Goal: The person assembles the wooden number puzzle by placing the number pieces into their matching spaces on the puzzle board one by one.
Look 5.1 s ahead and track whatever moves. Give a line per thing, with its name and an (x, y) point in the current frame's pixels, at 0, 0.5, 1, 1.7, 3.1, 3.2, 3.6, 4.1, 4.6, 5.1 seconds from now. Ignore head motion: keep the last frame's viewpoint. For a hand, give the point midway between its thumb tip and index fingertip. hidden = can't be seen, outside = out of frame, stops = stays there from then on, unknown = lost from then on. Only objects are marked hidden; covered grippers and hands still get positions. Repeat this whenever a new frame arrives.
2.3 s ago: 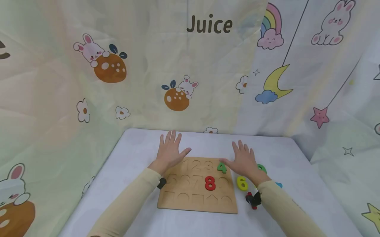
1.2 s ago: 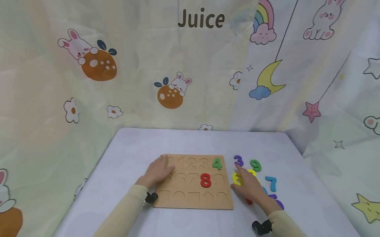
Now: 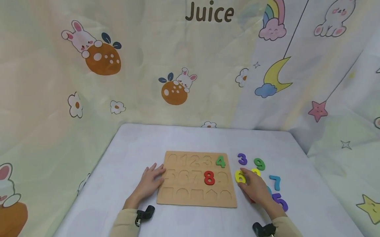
yellow number 6 piece: (240, 176) (236, 176) (226, 176) (216, 176) (195, 178) (194, 178) (192, 178) (188, 178) (185, 177) (184, 176)
right hand: (242, 177) (238, 176) (228, 176) (217, 177) (195, 182) (194, 182) (192, 182) (188, 182) (185, 181) (184, 180)

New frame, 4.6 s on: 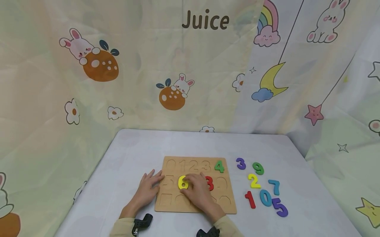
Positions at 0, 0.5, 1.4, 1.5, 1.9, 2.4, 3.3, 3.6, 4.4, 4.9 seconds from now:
right hand: (183, 186) (182, 186) (185, 184) (187, 184) (198, 182) (209, 181) (231, 176) (237, 175) (252, 176) (254, 179)

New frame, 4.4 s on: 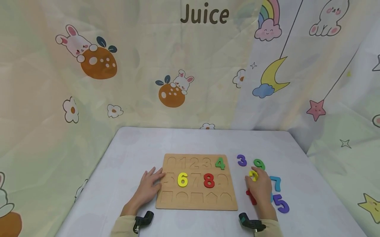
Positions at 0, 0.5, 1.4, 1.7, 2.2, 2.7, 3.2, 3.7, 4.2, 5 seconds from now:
yellow number 2 piece: (254, 176) (254, 177) (253, 176) (252, 176) (246, 174) (239, 171) (233, 170) (229, 169) (224, 169) (212, 167)
right hand: (253, 173) (255, 176) (254, 177) (253, 176) (247, 173) (240, 171) (234, 171) (230, 169) (225, 170) (212, 169)

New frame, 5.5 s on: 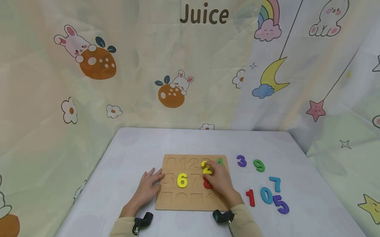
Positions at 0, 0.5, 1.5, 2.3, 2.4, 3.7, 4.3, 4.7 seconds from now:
yellow number 2 piece: (207, 167) (202, 165) (195, 165) stops
right hand: (206, 170) (200, 169) (196, 168) (196, 168) (196, 168) (198, 167) (205, 168) (212, 168)

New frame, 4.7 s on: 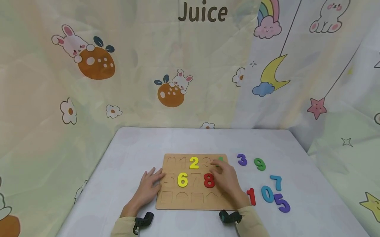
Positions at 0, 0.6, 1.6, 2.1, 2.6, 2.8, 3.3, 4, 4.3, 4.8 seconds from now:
purple number 3 piece: (242, 159) (242, 159) (242, 159) (242, 159) (242, 159) (242, 159) (241, 164) (240, 166) stops
right hand: (213, 167) (223, 166) (242, 163) (243, 164) (244, 163) (243, 163) (242, 167) (241, 170) (240, 168) (239, 166)

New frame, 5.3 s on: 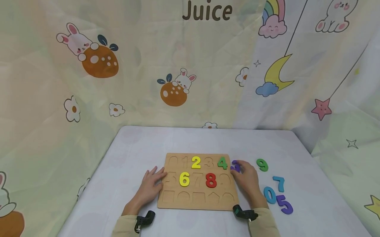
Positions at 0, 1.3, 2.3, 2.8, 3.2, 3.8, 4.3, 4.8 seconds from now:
purple number 3 piece: (236, 167) (222, 167) (215, 166) (214, 166) (213, 163) (211, 162) stops
right hand: (237, 167) (222, 169) (214, 168) (213, 168) (213, 165) (210, 163) stops

